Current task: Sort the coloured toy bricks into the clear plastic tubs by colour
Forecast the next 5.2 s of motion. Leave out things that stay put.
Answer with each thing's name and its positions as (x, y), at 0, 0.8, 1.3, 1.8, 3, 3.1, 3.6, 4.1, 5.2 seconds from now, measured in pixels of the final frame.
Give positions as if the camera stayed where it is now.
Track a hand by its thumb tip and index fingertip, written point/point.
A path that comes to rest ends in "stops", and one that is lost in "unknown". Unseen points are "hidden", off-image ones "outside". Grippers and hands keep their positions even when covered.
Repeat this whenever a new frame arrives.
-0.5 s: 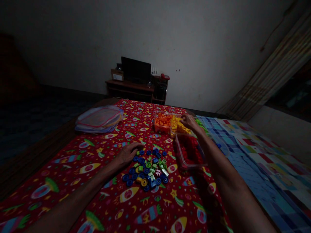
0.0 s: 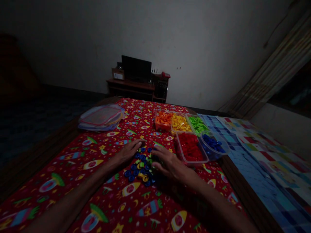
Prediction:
pile of mixed toy bricks: (143, 166) (148, 152) stops
handful of green bricks: hidden hidden (161, 149) (152, 149) (153, 151) (152, 147) (188, 120) (201, 117) hidden
left hand: (142, 143)/(146, 142) (149, 162)/(146, 139) (141, 150)/(142, 150) (140, 143)/(141, 141) (147, 151)/(152, 141) (146, 148)/(148, 134) (135, 142)/(137, 130) (133, 142)/(135, 135) (139, 144)/(143, 139)
right hand: (155, 164)/(151, 152) (152, 155)/(152, 140) (159, 150)/(158, 146) (155, 151)/(152, 152) (149, 143)/(148, 143) (148, 145)/(148, 143) (182, 123)/(182, 122) (198, 116)/(197, 115) (164, 146)/(162, 145)

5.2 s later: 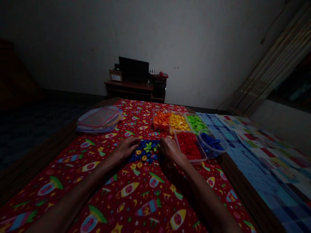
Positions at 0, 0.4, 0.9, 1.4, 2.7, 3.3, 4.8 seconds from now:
handful of blue bricks: hidden (157, 143) (157, 139) (151, 141) hidden hidden (166, 128)
left hand: (138, 145)/(141, 140) (143, 144)/(148, 141) (145, 135)/(145, 130) (151, 139)/(147, 129) (145, 145)/(149, 144) (144, 147)/(148, 146) (147, 134)/(146, 130)
right hand: (163, 146)/(160, 145) (160, 143)/(157, 145) (156, 138)/(155, 137) (148, 144)/(144, 138) unknown

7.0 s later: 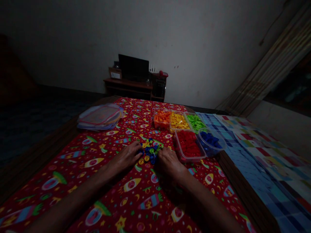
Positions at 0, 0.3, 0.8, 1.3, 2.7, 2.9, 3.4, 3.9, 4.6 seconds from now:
left hand: (140, 153)/(142, 150) (142, 152)/(144, 151) (150, 144)/(151, 143) (154, 140)/(152, 138) (136, 146)/(141, 143) (136, 149)/(142, 146) (133, 146)/(137, 145) (140, 145)/(142, 144) (140, 141)/(143, 137)
right hand: (162, 161)/(158, 157) (161, 153)/(157, 145) (157, 145)/(153, 144) (151, 145)/(149, 140) (159, 139)/(155, 138) (154, 141)/(151, 139) (152, 145)/(154, 145) (151, 148)/(150, 147) (150, 147)/(146, 145)

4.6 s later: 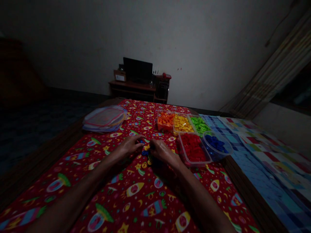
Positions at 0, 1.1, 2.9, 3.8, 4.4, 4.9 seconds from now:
handful of blue bricks: hidden (150, 141) (222, 145) hidden hidden hidden
left hand: (144, 144)/(146, 139) (151, 142)/(153, 136) outside (163, 179)/(166, 184) (143, 150)/(149, 152) (150, 155)/(157, 154)
right hand: (153, 150)/(150, 148) (151, 134)/(149, 138) (224, 146)/(223, 146) (188, 144)/(186, 146) (158, 223)/(145, 220) (167, 153)/(160, 148)

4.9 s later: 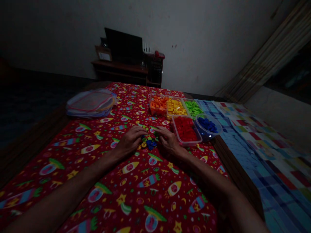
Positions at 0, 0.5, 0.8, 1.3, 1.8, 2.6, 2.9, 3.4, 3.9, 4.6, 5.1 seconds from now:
pile of mixed toy bricks: (150, 141) (150, 141) (150, 132) (148, 131) (148, 133) (147, 130) (149, 129) stops
handful of blue bricks: hidden hidden hidden hidden hidden hidden hidden hidden hidden (155, 128) (144, 133)
left hand: (142, 138)/(150, 137) (169, 215)/(183, 213) (154, 150)/(161, 145) (141, 132)/(142, 121) (137, 131)/(140, 123) (147, 132)/(147, 122) (141, 128)/(143, 122) (131, 126)/(134, 124) (133, 135)/(132, 134) (134, 135)/(134, 136) (144, 135)/(147, 126)
right hand: (159, 136)/(152, 132) (163, 129)/(158, 128) (163, 129)/(159, 127) (158, 135)/(154, 128) (139, 225)/outside (154, 124)/(149, 122) (148, 132)/(146, 129) (150, 135)/(150, 135) (150, 138)/(144, 134) (153, 123)/(153, 125) (146, 123)/(143, 127)

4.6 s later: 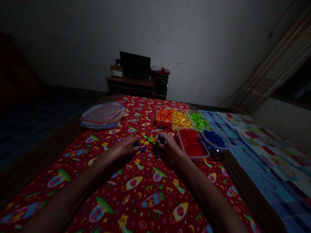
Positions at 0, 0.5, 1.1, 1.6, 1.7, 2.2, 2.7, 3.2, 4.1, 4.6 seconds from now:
handful of blue bricks: (161, 140) (150, 145) (156, 142) (215, 132) (216, 136) hidden hidden hidden hidden hidden
blue toy brick: (143, 150) hidden hidden hidden (143, 149) (150, 140) hidden hidden (150, 145) (200, 123)
left hand: (140, 147)/(140, 147) (149, 147)/(153, 138) (152, 144)/(153, 134) unknown
right hand: (159, 135)/(159, 137) (152, 135)/(149, 139) (153, 138)/(155, 138) (216, 128)/(212, 126) (220, 131)/(215, 129) (162, 137)/(158, 132) (192, 125)/(188, 121) (212, 125)/(210, 123) (152, 149)/(149, 147) (198, 124)/(198, 127)

